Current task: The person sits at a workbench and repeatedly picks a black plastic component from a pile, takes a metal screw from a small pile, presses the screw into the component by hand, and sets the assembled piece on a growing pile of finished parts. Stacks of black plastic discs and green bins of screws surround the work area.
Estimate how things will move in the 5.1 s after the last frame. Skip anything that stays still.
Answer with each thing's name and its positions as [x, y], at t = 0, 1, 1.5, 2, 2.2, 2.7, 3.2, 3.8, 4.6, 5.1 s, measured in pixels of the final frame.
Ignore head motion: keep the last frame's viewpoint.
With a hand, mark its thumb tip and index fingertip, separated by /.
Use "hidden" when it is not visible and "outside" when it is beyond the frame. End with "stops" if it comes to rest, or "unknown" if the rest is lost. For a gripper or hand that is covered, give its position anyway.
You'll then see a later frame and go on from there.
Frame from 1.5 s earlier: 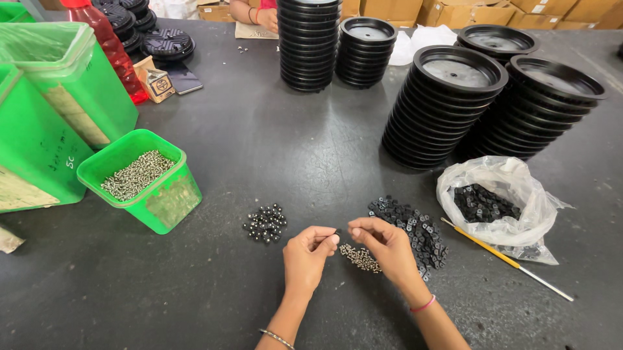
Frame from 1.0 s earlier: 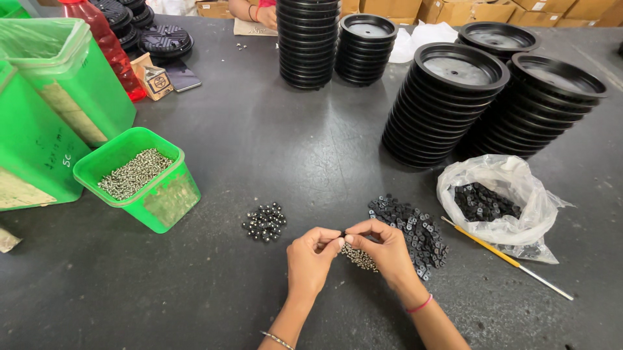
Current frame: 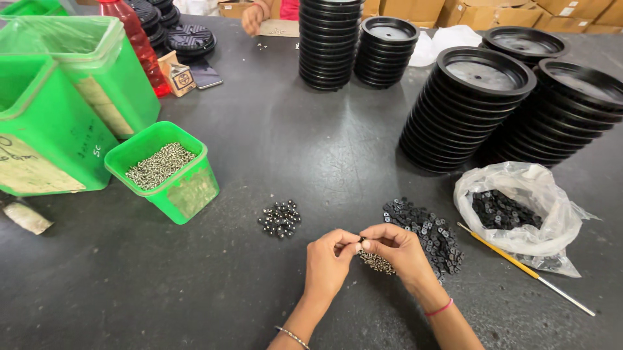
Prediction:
small black plastic component: [361, 240] [268, 218] hidden hidden hidden hidden hidden hidden hidden hidden
small black plastic component: hidden hidden [377, 217] [351, 233] [352, 234] [352, 236] [356, 238] [359, 241] [344, 228] [357, 238]
left hand: [358, 242]/[355, 237] [273, 221]/[272, 211] [345, 236]/[342, 223] [350, 237]/[348, 232] [350, 238]/[348, 233] [350, 239]/[348, 234] [353, 243]/[352, 237] [358, 245]/[358, 242] [348, 235]/[346, 230] [355, 243]/[352, 236]
right hand: [367, 245]/[365, 237] [402, 224]/[399, 216] [383, 224]/[380, 216] [387, 251]/[382, 242] [378, 256]/[376, 247] [372, 254]/[371, 248] [366, 242]/[365, 236] [367, 242]/[363, 236] [378, 252]/[373, 245] [370, 242]/[370, 237]

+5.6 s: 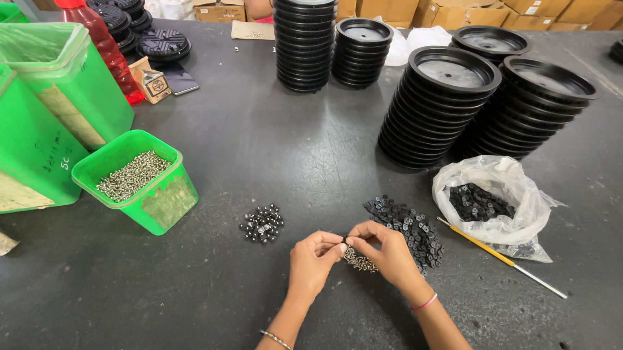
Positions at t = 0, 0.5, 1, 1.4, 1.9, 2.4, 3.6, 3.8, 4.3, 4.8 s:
small black plastic component: [344, 240] [343, 237] [261, 220] hidden hidden hidden hidden hidden hidden hidden
small black plastic component: hidden hidden hidden [374, 226] [345, 242] [334, 235] [343, 237] [344, 238] [329, 230] [334, 230]
small silver screw: hidden hidden hidden hidden hidden [350, 243] [345, 236] [346, 236] [330, 229] hidden
left hand: [344, 245]/[342, 242] [337, 241]/[336, 237] [266, 224]/[263, 212] [296, 229]/[294, 218] [345, 246]/[340, 237] [334, 238]/[333, 235] [341, 241]/[342, 239] [345, 244]/[345, 240] [326, 233]/[324, 232] [334, 237]/[336, 228]
right hand: [351, 241]/[352, 237] [355, 240]/[352, 230] [387, 225]/[386, 218] [378, 231]/[375, 221] [355, 244]/[353, 239] [355, 247]/[351, 240] [350, 240]/[348, 232] [353, 239]/[349, 234] [354, 250]/[349, 244] [361, 232]/[357, 232]

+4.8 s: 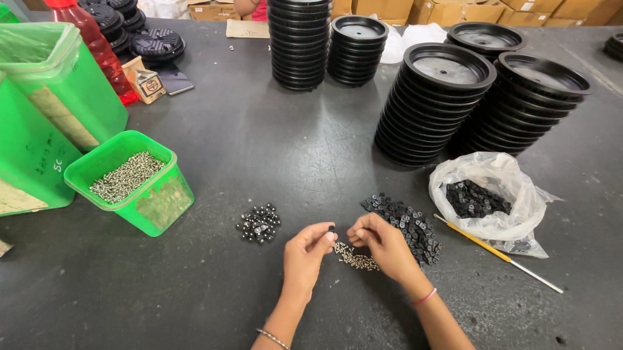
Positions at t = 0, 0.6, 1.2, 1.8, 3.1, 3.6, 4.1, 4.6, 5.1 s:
small black plastic component: [332, 228] [338, 232] [338, 231] [343, 235] hidden hidden hidden hidden hidden
small black plastic component: hidden hidden hidden hidden hidden [383, 228] [345, 244] [330, 235] [340, 236]
left hand: [331, 236]/[333, 227] [334, 237]/[336, 232] [336, 237]/[337, 232] [341, 240]/[340, 238] [300, 224]/[299, 218] [328, 236]/[329, 232] [344, 246]/[342, 239] [330, 239]/[332, 232] [337, 240]/[336, 235]
right hand: [359, 230]/[354, 230] [350, 235]/[348, 233] [349, 235]/[345, 229] [351, 238]/[348, 227] [382, 233]/[385, 227] [384, 233]/[383, 225] [354, 247]/[350, 240] [359, 246]/[356, 241] [348, 241]/[349, 235]

